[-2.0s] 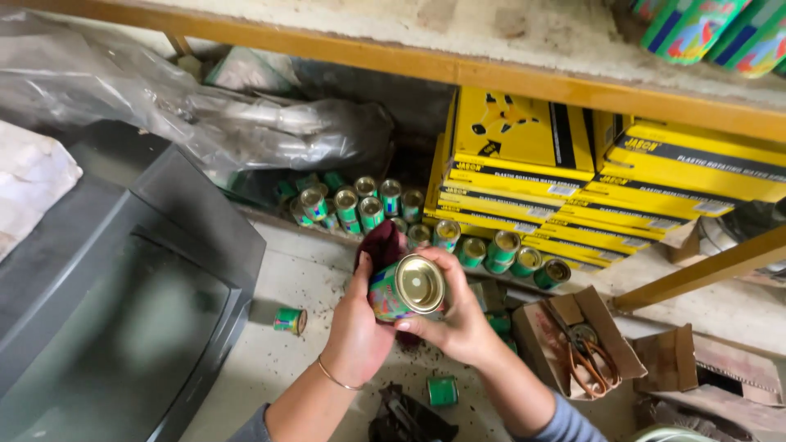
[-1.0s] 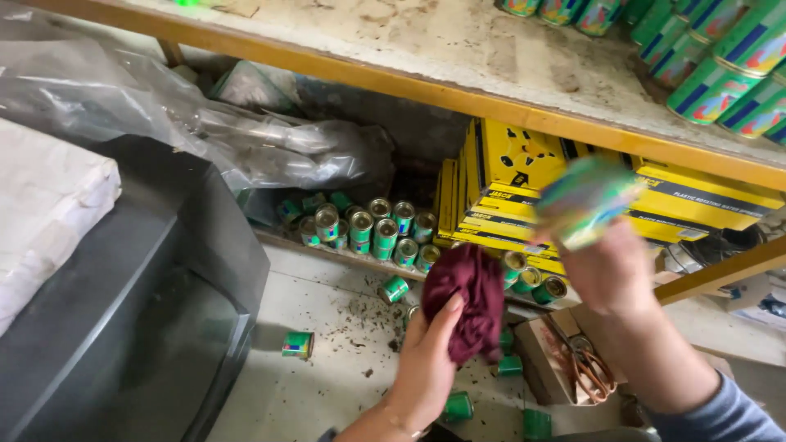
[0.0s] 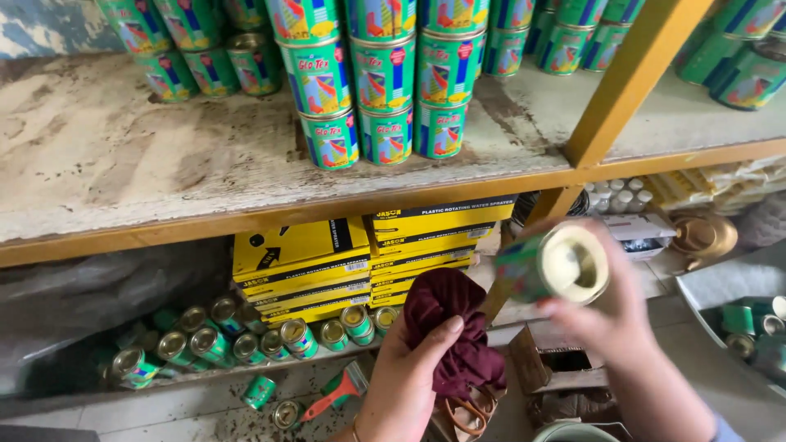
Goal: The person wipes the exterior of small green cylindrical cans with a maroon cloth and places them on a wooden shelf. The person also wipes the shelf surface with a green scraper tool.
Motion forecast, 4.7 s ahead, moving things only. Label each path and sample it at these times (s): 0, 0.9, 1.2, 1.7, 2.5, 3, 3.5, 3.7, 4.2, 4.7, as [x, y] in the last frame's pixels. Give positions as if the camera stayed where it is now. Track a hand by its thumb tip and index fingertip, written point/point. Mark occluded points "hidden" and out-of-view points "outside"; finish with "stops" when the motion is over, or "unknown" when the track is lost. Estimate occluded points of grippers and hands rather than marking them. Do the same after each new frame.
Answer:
small green can: [553, 265] [486, 77] [488, 81] [492, 73] [495, 67] hidden hidden hidden hidden hidden
small green can: [275, 345] [275, 345] [275, 345] [275, 345] [275, 345] [275, 345] [275, 345] [275, 345] [277, 353] [203, 413]
maroon cloth: [452, 331] [431, 343] [427, 341] [419, 334] [420, 340] [284, 377] [118, 436] outside outside [161, 433]
left hand: [456, 321]/[456, 290] [432, 332]/[438, 295] [428, 335]/[428, 304] [420, 327]/[426, 298] [421, 331]/[429, 303] [277, 374]/[289, 337] [108, 434]/[124, 395] outside/[111, 412] [112, 438]/[124, 405] [150, 411]/[176, 392]
right hand: [533, 310]/[545, 239] [511, 78]/[481, 50] [500, 85]/[486, 58] [492, 72]/[490, 55] [482, 73]/[491, 42] [416, 319]/[421, 314] [293, 380]/[298, 383] [317, 371]/[311, 351] [286, 382]/[286, 355] [242, 429]/[241, 413]

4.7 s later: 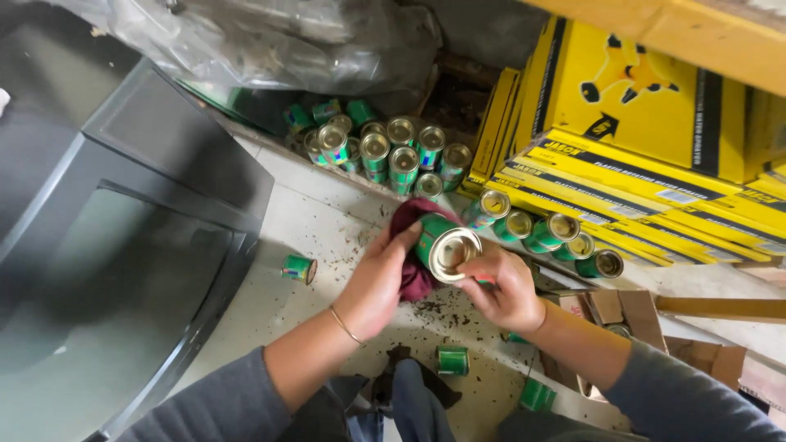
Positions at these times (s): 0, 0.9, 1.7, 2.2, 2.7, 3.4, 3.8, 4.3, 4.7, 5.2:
small green can: [447, 248] [543, 249] [553, 257] [582, 271] [584, 277] outside outside outside outside outside
maroon cloth: [413, 246] [473, 236] [505, 283] [503, 273] [515, 284] outside outside outside outside outside
left hand: [422, 224]/[426, 211] [506, 281]/[503, 249] [507, 257]/[508, 256] [500, 263]/[510, 247] [566, 330]/[572, 298] unknown
right hand: [454, 276]/[460, 262] [504, 279]/[543, 216] [536, 280]/[541, 228] [557, 315]/[598, 239] [533, 308]/[570, 248] outside outside outside outside outside

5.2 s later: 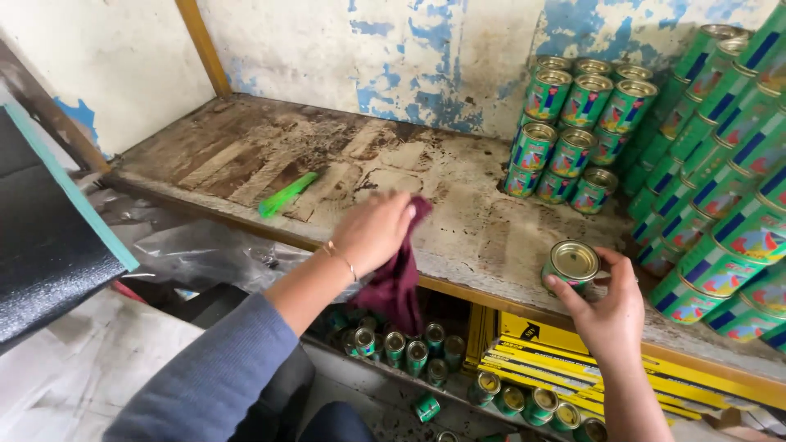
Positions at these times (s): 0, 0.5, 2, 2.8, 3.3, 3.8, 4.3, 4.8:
maroon cloth: [397, 273] [400, 219] stops
green scraper tool: [286, 194] [286, 194] [475, 158] [458, 158] [468, 151] [455, 154] [462, 155] [470, 155]
left hand: [413, 209]/[402, 216] [356, 198]/[364, 180] [407, 227]/[415, 214] stops
right hand: [553, 279]/[597, 253] [561, 274]/[614, 232] [492, 177]/[490, 166] [471, 169]/[459, 156] [476, 166]/[466, 155] [466, 166]/[456, 155] [478, 166]/[463, 156] [480, 167]/[465, 157]

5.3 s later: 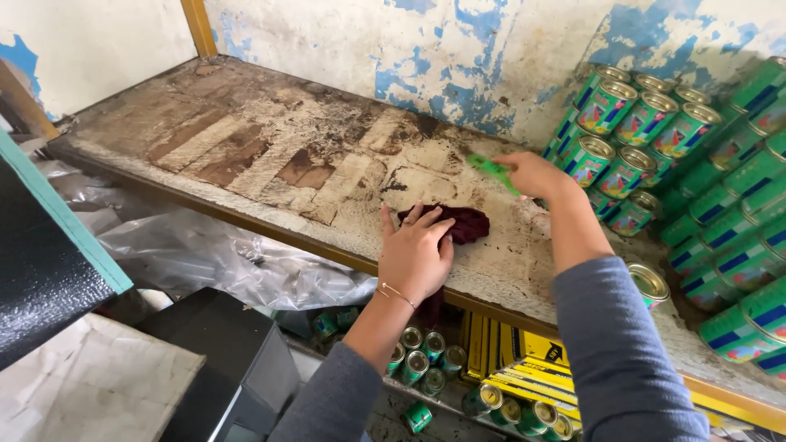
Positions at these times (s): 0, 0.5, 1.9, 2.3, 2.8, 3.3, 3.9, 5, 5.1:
green scraper tool: [491, 171] [489, 161] [504, 175] [493, 174] [479, 183] [460, 153] [469, 137] [449, 148] [452, 143]
right hand: [519, 175]/[500, 162] [521, 173]/[497, 160] [527, 184]/[510, 169] [511, 183]/[490, 168] [503, 183]/[484, 171] [483, 167]/[465, 153] [483, 155]/[468, 140] [468, 157]/[450, 144] [472, 157]/[452, 145]

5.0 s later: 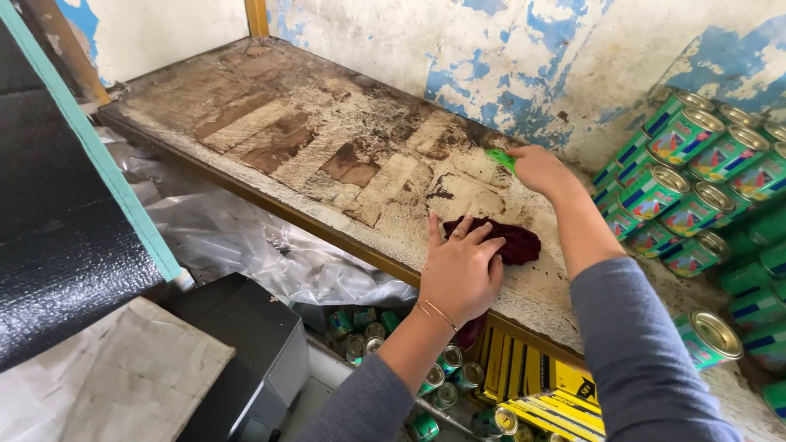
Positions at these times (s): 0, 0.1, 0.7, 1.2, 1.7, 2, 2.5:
green scraper tool: [501, 158] [505, 154] [528, 142] [518, 165] [522, 183] [529, 181] [542, 185]
right hand: [521, 171]/[501, 154] [526, 172]/[502, 156] [542, 167]/[526, 149] [541, 180]/[518, 164] [550, 201]/[532, 187] [556, 202]/[535, 183] [563, 201]/[539, 186]

